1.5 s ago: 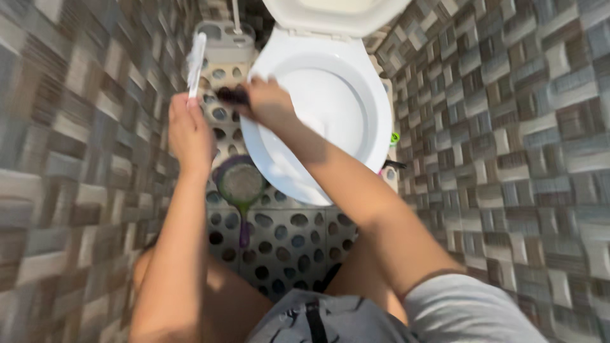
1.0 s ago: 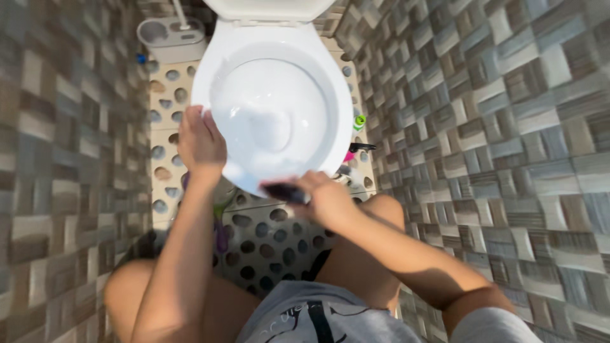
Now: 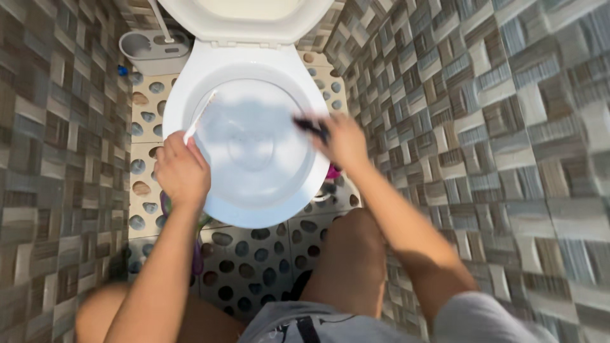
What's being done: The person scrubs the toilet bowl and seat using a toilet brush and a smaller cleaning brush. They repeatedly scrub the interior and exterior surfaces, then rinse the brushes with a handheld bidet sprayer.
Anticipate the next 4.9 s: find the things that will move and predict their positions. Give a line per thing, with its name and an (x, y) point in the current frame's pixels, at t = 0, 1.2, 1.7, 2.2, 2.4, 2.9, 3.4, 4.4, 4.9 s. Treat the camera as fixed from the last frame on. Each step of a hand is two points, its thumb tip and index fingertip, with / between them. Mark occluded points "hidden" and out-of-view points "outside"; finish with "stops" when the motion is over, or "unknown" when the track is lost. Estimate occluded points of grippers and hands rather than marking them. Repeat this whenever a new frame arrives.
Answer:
black scrub brush with orange bristles: (314, 128) (306, 69) (272, 63) (277, 64) (231, 56) (270, 66) (220, 124) (216, 106) (227, 103)
slim white cleaning brush: (197, 118) (185, 107) (172, 104) (185, 101) (191, 103) (190, 108) (168, 102) (165, 104) (163, 109)
left hand: (193, 142)/(184, 135) (184, 133)/(175, 129) (176, 131)/(167, 128) (189, 127)/(180, 122) (193, 131)/(183, 124) (190, 130)/(181, 125) (179, 126)/(175, 123) (177, 132)/(174, 127) (177, 135)/(172, 129)
right hand: (312, 141)/(322, 119) (301, 84)/(306, 56) (272, 80)/(269, 51) (272, 79)/(276, 50) (242, 79)/(241, 48) (278, 81)/(279, 53) (215, 132)/(233, 122) (215, 116)/(229, 114) (221, 111)/(234, 110)

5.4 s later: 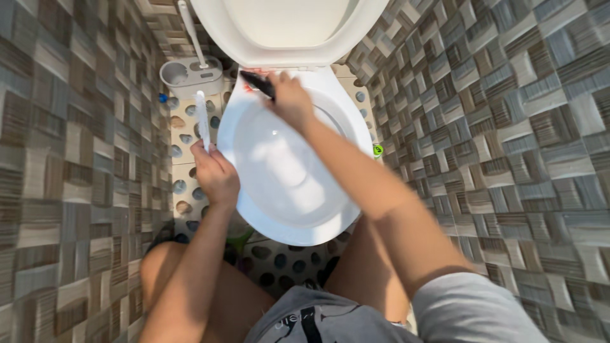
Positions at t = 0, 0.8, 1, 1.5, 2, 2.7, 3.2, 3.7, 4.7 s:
black scrub brush with orange bristles: (260, 85) (341, 65) (343, 70) (340, 85) (241, 165) (267, 134) (272, 111) (264, 109) (260, 96)
slim white cleaning brush: (203, 122) (204, 121) (203, 120) (209, 115) (155, 119) (278, 119) (307, 105) (248, 29) outside
left hand: (212, 145)/(207, 140) (235, 148)/(206, 143) (234, 147)/(207, 141) (236, 146)/(208, 137) (192, 142)/(180, 139) (271, 146)/(272, 138) (276, 147)/(271, 133) (261, 135)/(254, 126) (255, 122)/(250, 111)
right hand: (271, 100)/(273, 76) (350, 82)/(346, 53) (355, 82)/(347, 56) (355, 93)/(343, 77) (247, 184)/(254, 166) (278, 141)/(264, 137) (314, 101)/(302, 108) (274, 43)/(251, 25) outside

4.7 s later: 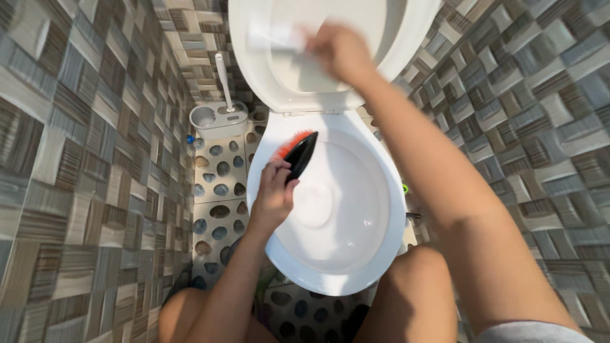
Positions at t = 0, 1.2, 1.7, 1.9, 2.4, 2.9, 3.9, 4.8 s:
black scrub brush with orange bristles: (299, 155) hidden hidden hidden outside (297, 21) (288, 93) (289, 121)
slim white cleaning brush: (291, 40) hidden hidden outside outside (421, 17) (396, 91) (374, 108)
left hand: (296, 181)/(290, 171) outside unknown
right hand: (325, 46)/(313, 44) outside outside outside (436, 8)/outside (421, 47)/(428, 28) (402, 107)/(403, 94) (375, 124)/(378, 112)

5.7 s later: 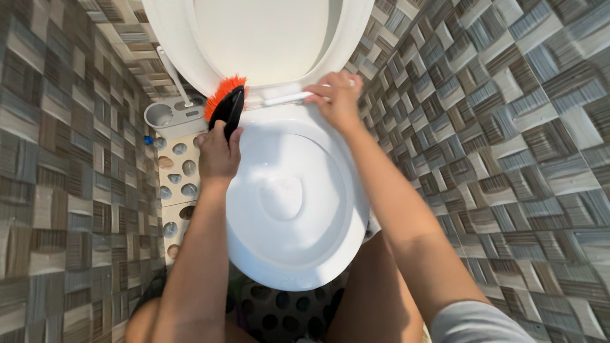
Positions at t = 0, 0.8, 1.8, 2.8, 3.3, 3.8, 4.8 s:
black scrub brush with orange bristles: (227, 108) (229, 110) (230, 110) (229, 107) (219, 115) (197, 119) (139, 167)
slim white cleaning brush: (295, 95) (297, 94) (285, 99) (281, 119) (261, 133) (301, 125) (218, 198)
left hand: (240, 131)/(229, 133) (243, 132)/(232, 134) (242, 131)/(232, 132) (241, 130)/(232, 129) (229, 136)/(221, 125) (207, 141)/(198, 135) (147, 190)/(155, 192)
right hand: (310, 96)/(310, 89) (311, 95)/(311, 88) (307, 101)/(307, 94) (296, 120)/(298, 116) (280, 141)/(286, 139) (307, 137)/(315, 143) (243, 195)/(249, 191)

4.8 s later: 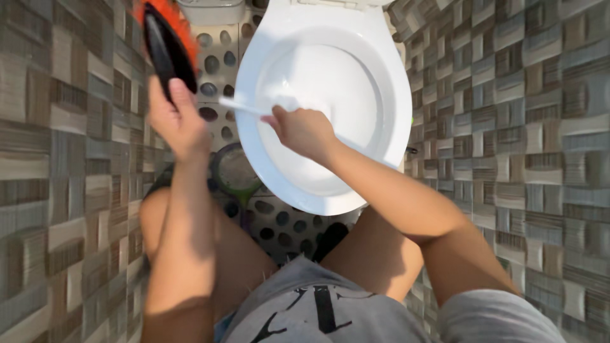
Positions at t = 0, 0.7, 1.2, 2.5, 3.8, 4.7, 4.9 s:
black scrub brush with orange bristles: (170, 48) (251, 85) (303, 144) (309, 145) (237, 59) (235, 46) (234, 44)
slim white cleaning brush: (248, 108) (308, 199) (327, 201) (375, 115) (300, 40) (333, 24) (332, 24)
left hand: (178, 76)/(185, 82) (249, 111)/(241, 103) (300, 163)/(289, 161) (317, 165)/(309, 160) (236, 80)/(236, 76) (232, 67)/(232, 71) (230, 66)/(231, 70)
right hand: (275, 108)/(281, 106) (322, 206)/(325, 198) (356, 212)/(356, 201) (390, 125)/(398, 120) (310, 32)/(305, 37) (332, 56)/(332, 51) (348, 31)/(346, 23)

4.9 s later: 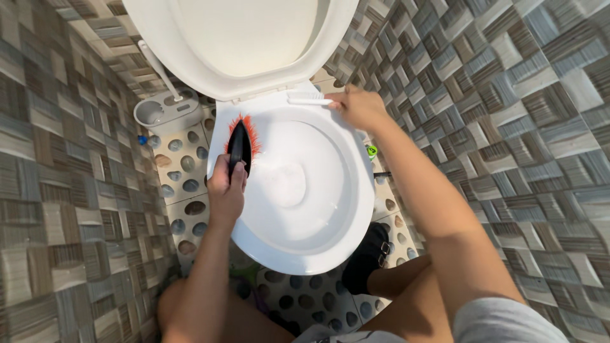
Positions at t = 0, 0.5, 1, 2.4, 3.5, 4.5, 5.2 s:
black scrub brush with orange bristles: (240, 146) (239, 150) (240, 151) (220, 145) (221, 144) (243, 100) (281, 89)
slim white cleaning brush: (316, 101) (306, 90) (288, 96) (246, 111) (249, 109) (290, 95) (329, 87)
left hand: (241, 165)/(242, 167) (235, 170)/(240, 172) (234, 169)/(239, 172) (213, 167)/(221, 170) (212, 167)/(220, 170) (259, 107)/(245, 100) (291, 100)/(272, 100)
right hand: (332, 105)/(328, 97) (314, 94)/(326, 93) (303, 98)/(317, 96) (247, 115)/(263, 120) (251, 113)/(266, 113) (304, 101)/(321, 97) (341, 96)/(355, 93)

